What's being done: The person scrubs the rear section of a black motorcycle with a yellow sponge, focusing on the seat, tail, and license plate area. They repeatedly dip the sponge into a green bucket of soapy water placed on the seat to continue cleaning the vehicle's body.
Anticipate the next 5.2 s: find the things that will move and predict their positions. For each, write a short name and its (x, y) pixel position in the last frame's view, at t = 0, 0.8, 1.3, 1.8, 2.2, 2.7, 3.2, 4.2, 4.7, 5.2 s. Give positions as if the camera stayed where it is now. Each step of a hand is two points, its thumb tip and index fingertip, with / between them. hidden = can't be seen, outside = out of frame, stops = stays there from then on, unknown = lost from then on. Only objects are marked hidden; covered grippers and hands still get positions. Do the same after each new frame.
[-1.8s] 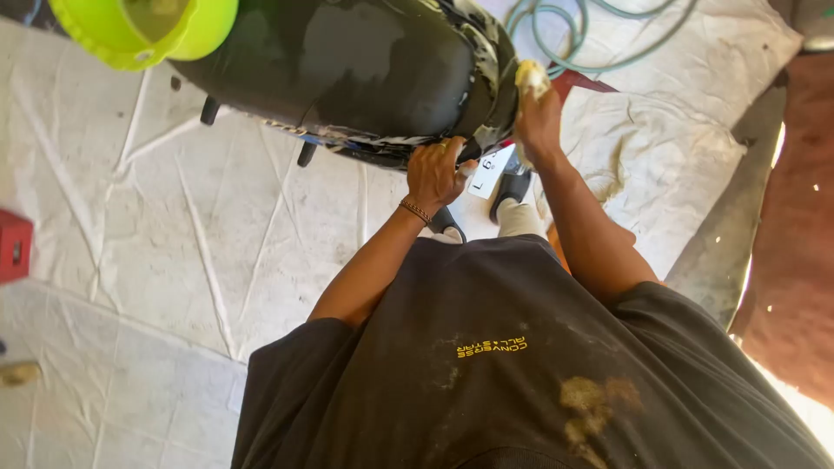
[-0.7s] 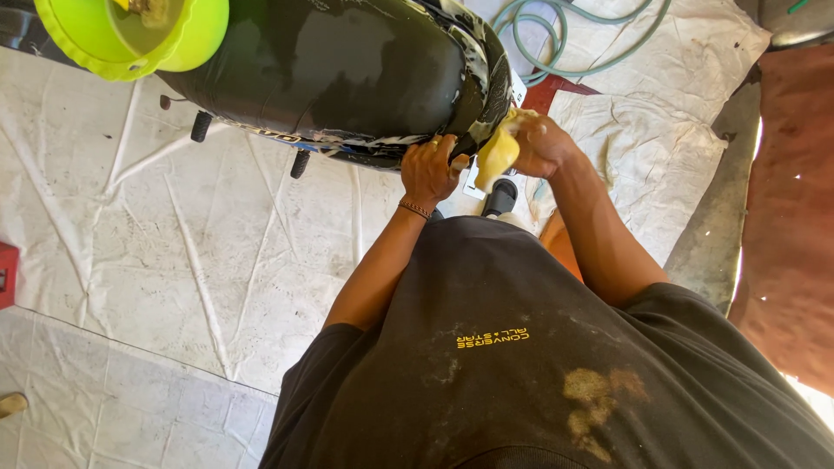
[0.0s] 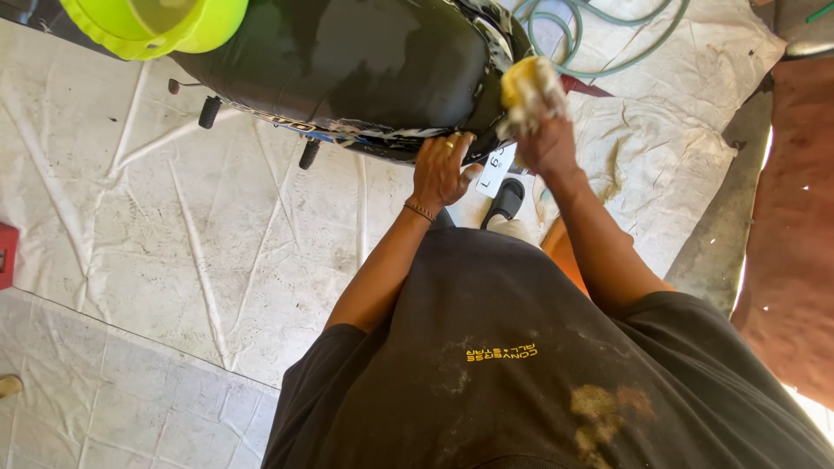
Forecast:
yellow sponge: (524, 83) (496, 134) (531, 125) (541, 142) (546, 155) (545, 144) (531, 155) (478, 164) (472, 138) (471, 134)
left hand: (480, 176)/(473, 134) (458, 171)/(435, 128) (450, 159)/(426, 124) (473, 168)/(446, 124) (475, 189)/(466, 138) (475, 191)/(469, 139) (452, 171)/(438, 127) (454, 143)/(441, 145) (461, 124)/(433, 122) (471, 127)/(446, 132)
right hand: (508, 108)/(510, 84) (492, 156)/(483, 148) (515, 146)/(510, 148) (556, 127)/(548, 111) (570, 123)/(562, 119) (536, 154)/(529, 136) (510, 164)/(510, 166) (526, 135)/(524, 134) (516, 128)/(510, 117) (521, 134)/(517, 121)

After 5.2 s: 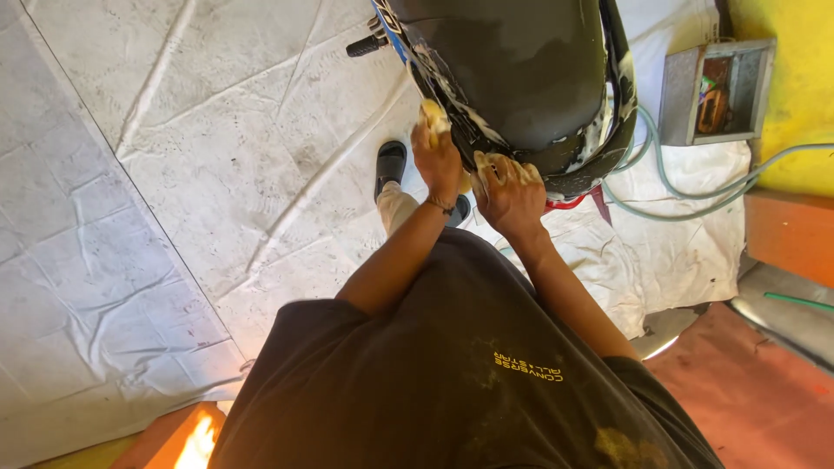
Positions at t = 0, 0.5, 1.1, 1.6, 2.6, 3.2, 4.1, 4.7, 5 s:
yellow sponge: (440, 133) (447, 157) (467, 187) (453, 179) (436, 116) (422, 31) (427, 46) (419, 30) (420, 29)
left hand: (444, 128)/(424, 113) (421, 119)/(432, 121) (446, 145)/(446, 151) (425, 139)/(439, 136) (429, 93)/(420, 89) (426, 24)/(411, 11) (421, 5)/(407, 9) (416, 6)/(403, 1) (423, 20)/(409, 12)
right hand: (472, 168)/(477, 156) (478, 168)/(481, 154) (477, 164)/(487, 160) (488, 159)/(494, 150) (472, 166)/(482, 146) (460, 168)/(473, 123) (462, 137)/(470, 132) (452, 134)/(453, 96) (448, 121)/(446, 87)

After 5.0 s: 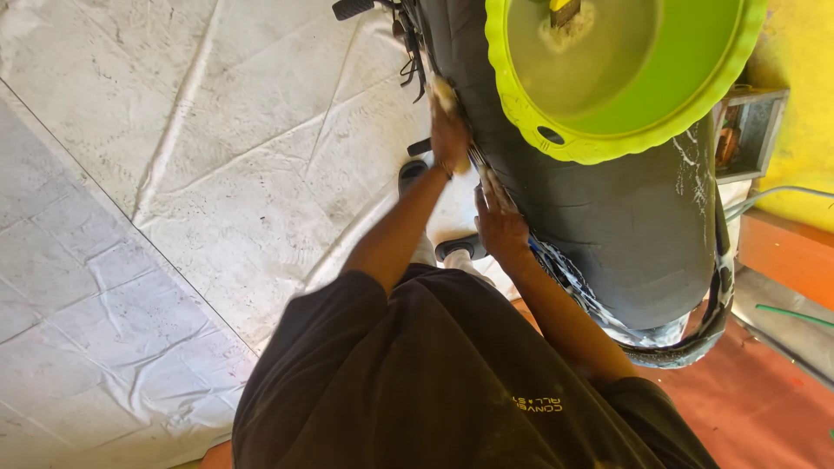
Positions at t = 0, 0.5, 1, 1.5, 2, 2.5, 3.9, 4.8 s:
yellow sponge: (448, 111) (449, 98) (435, 92) (437, 107) (463, 177) (456, 174) (445, 183) (498, 212)
left hand: (452, 105)/(436, 90) (459, 108)/(442, 82) (443, 94)/(424, 75) (445, 113)/(421, 85) (430, 131)/(443, 117) (470, 189)/(462, 173) (462, 169)/(434, 143) (451, 189)/(448, 176)
right hand: (478, 218)/(478, 186) (466, 221)/(467, 198) (486, 237)/(487, 215) (485, 234)/(486, 214) (481, 220)/(487, 200) (482, 231)/(487, 219) (471, 213)/(478, 199) (523, 210)/(535, 207)

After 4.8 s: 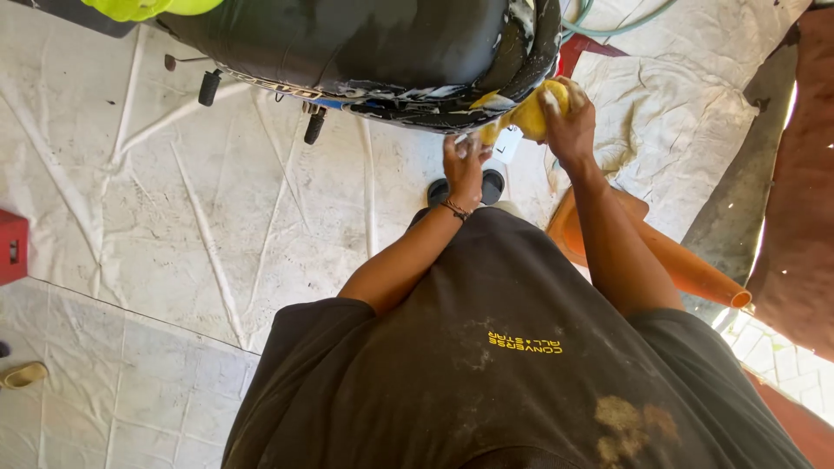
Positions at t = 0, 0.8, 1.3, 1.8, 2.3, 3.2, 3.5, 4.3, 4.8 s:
yellow sponge: (528, 113) (515, 111) (549, 104) (545, 116) (536, 126) (547, 123) (534, 99) (497, 79) (534, 78)
left hand: (473, 135)/(465, 129) (455, 140)/(449, 130) (457, 144)/(438, 135) (526, 124)/(508, 93) (542, 88)/(519, 50) (525, 100)/(481, 78) (535, 108)/(488, 79) (541, 95)/(491, 72) (517, 70)/(462, 73)
right hand: (540, 87)/(553, 75) (499, 151)/(488, 138) (493, 136)/(496, 125) (494, 159)/(495, 145) (503, 160)/(501, 144) (516, 157)/(514, 141) (522, 118)/(514, 108) (518, 107)/(504, 80) (534, 130)/(530, 84)

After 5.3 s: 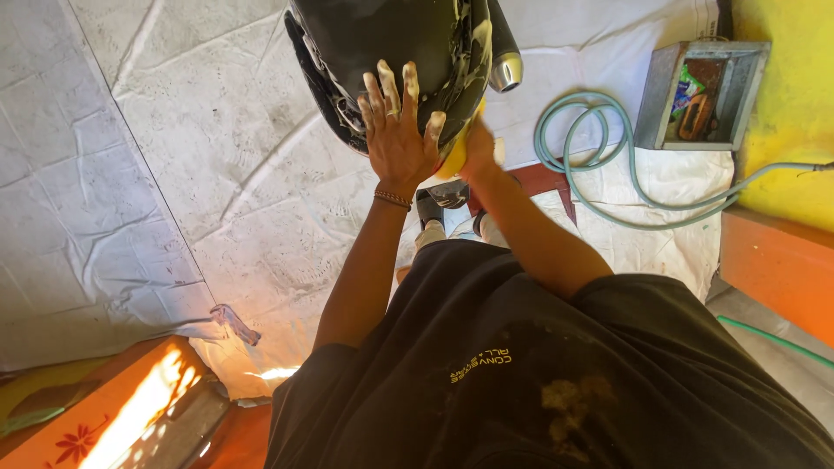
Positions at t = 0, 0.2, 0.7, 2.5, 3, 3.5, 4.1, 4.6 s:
yellow sponge: (456, 154) (443, 163) (460, 163) (453, 168) (425, 163) (403, 100) (406, 112) (440, 112)
left hand: (440, 111)/(406, 68) (423, 110)/(404, 66) (384, 137)/(383, 120) (402, 137)/(452, 152) (453, 167)/(417, 153) (445, 136)/(427, 118) (406, 126)/(394, 105) (453, 114)/(419, 91)
right hand: (461, 145)/(442, 142) (460, 156)/(443, 157) (499, 135)/(477, 130) (482, 148)/(473, 144) (465, 142)/(471, 135) (491, 144)/(458, 109) (491, 149)/(460, 107) (498, 145)/(479, 106)

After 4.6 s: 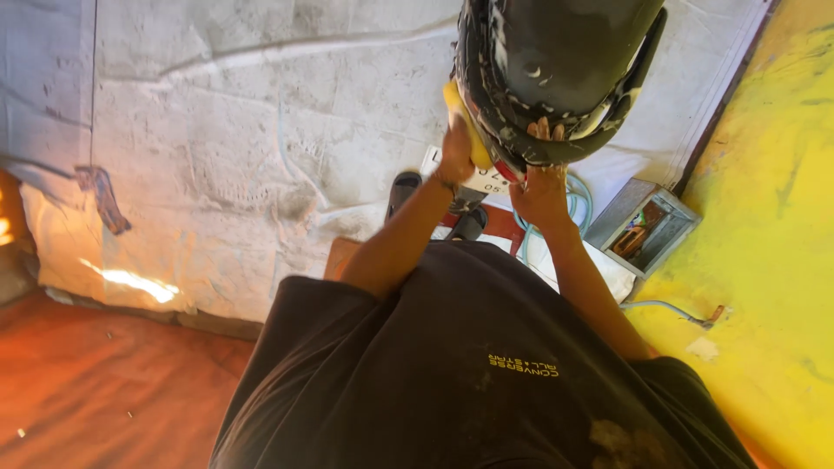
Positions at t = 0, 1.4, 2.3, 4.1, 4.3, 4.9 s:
yellow sponge: (468, 128) (460, 171) (479, 176) (499, 90) (499, 76) (522, 36)
left hand: (478, 136)/(461, 100) (454, 141)/(461, 149) (485, 148)/(484, 163) (516, 120)/(506, 95) (519, 142)/(508, 104) (536, 132)/(533, 106)
right hand: (517, 182)/(523, 144) (494, 161)/(499, 153) (489, 166)/(483, 173) (495, 90)/(505, 71) (495, 86)/(493, 72) (516, 43)/(515, 29)

